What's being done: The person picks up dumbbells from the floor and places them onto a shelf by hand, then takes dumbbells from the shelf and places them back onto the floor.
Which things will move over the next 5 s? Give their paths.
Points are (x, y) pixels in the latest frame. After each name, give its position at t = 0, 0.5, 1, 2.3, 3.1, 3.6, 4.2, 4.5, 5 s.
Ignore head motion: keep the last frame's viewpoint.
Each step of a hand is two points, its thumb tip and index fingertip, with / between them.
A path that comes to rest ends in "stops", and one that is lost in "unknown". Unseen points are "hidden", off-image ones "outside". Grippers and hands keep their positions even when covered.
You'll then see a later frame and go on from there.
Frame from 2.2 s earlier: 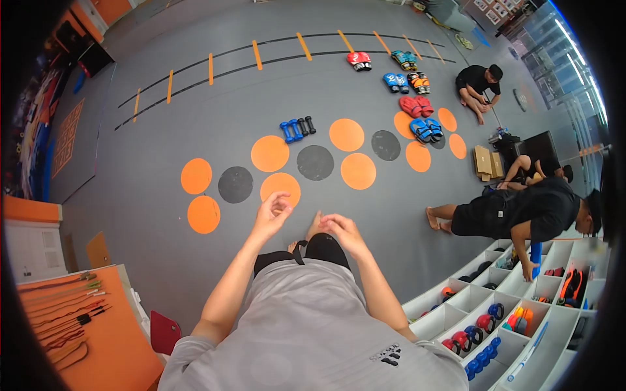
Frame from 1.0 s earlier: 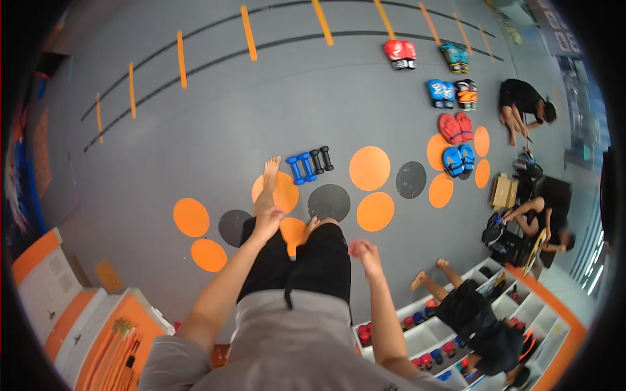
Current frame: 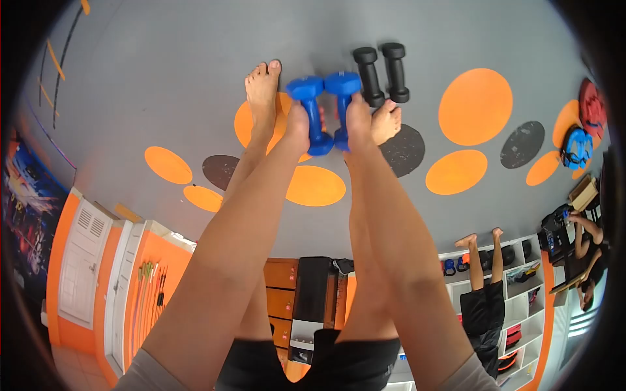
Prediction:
blue dumbbell: (312, 115) outside hidden (387, 386) (406, 359) (399, 354) (393, 343) (391, 345) (394, 355)
blue dumbbell: (343, 110) outside outside (333, 372) (373, 366) (381, 359) (384, 349) (384, 351) (387, 357)

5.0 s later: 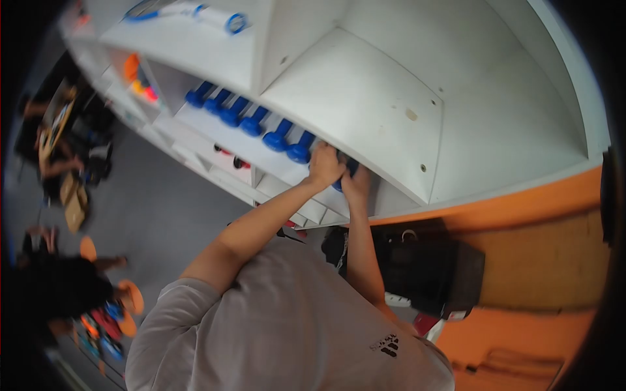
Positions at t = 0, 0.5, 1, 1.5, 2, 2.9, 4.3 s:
black dumbbell: (213, 390) (213, 390) (213, 390) (213, 390) (213, 390) (213, 390) outside
black dumbbell: (208, 385) (208, 385) (208, 385) (208, 385) (208, 385) (208, 385) outside
left hand: (342, 157)/(342, 146) (262, 315)/(257, 311) outside outside outside outside outside
right hand: (347, 163)/(359, 152) (287, 299)/(283, 298) (305, 366)/(302, 367) outside outside outside outside

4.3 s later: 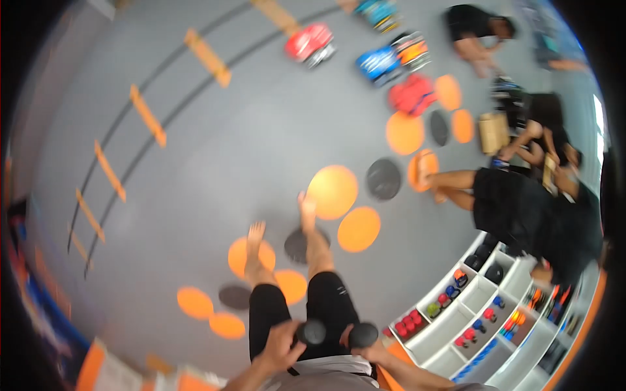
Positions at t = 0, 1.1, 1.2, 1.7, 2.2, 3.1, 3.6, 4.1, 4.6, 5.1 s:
black dumbbell: (306, 335) outside outside (453, 371) (470, 363) (465, 370) (460, 380) stops
black dumbbell: (361, 338) outside outside outside (437, 390) (450, 384) (450, 388) (452, 389) stops
left hand: (307, 342)/(306, 326) outside outside (452, 378)/(453, 373) (469, 369)/(468, 366) (465, 375)/(463, 372) (461, 386)/(460, 384) (462, 385)/(463, 384) (467, 365)/(464, 364) (453, 384)/(451, 381)
right hand: (350, 350)/(346, 343) outside outside outside outside/(442, 390) (455, 386)/(452, 384) (456, 387)/(452, 388) (459, 389)/outside (442, 383)/(442, 382) (446, 383)/(445, 382)

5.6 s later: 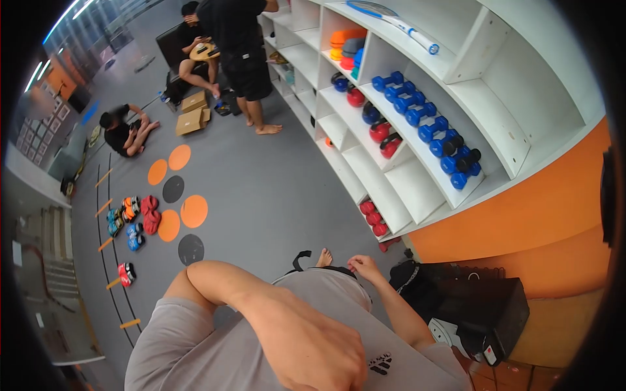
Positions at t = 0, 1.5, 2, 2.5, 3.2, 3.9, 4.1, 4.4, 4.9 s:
left hand: outside (265, 365)/(271, 365) (291, 262)/(291, 266) (452, 167)/(463, 133) unknown
right hand: (351, 261)/(348, 263) (284, 277)/(281, 278) (388, 269)/(384, 270) (421, 220)/(417, 219) (579, 224)/(583, 203) unknown

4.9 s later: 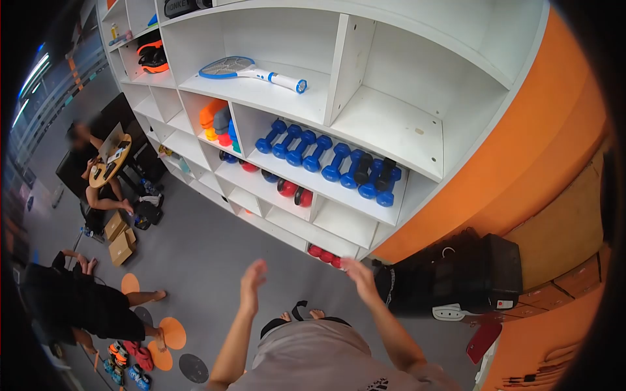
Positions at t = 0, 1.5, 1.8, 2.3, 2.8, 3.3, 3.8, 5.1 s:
blue dumbbell: (271, 136) (271, 136) (271, 136) (271, 136) (264, 142) (265, 146) (266, 150) (223, 289)
blue dumbbell: (287, 142) (287, 142) (287, 142) (287, 142) (283, 148) (291, 162) hidden (262, 155)
left hand: (253, 271)/(262, 262) (212, 292)/(218, 293) (208, 279)/(214, 279) (222, 209)/(230, 213) (273, 130)/(272, 127) (272, 125)/(271, 123) (263, 143)/(260, 135) (227, 282)/(222, 284)
right hand: (351, 270)/(344, 261) (271, 301)/(267, 303) (252, 273)/(250, 278) (243, 200)/(240, 204) (282, 134)/(284, 135) (282, 133)/(290, 131) (285, 143)/(291, 141) (253, 160)/(251, 155)

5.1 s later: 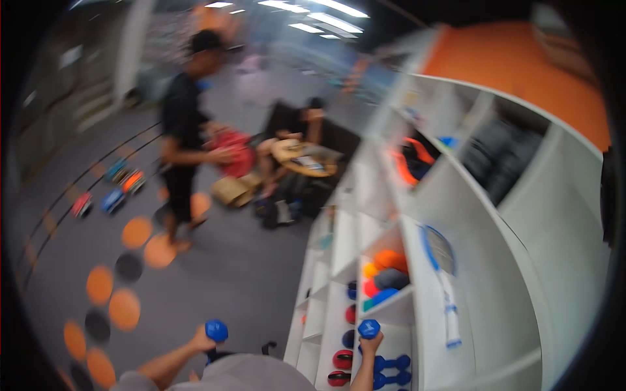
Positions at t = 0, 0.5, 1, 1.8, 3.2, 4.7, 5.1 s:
blue dumbbell: (215, 333) outside hidden hidden (68, 249) (80, 270) (80, 270)
blue dumbbell: (369, 334) (157, 356) (105, 362) (43, 252) (72, 245) (83, 263) (83, 263)
left hand: (224, 341)/(221, 336) outside unknown
right hand: (361, 334)/(365, 330) (153, 364)/(151, 360) (105, 375)/(99, 365) (39, 257)/(39, 253) (70, 244)/(71, 245) (46, 199)/(46, 201) (36, 193)/(37, 194)

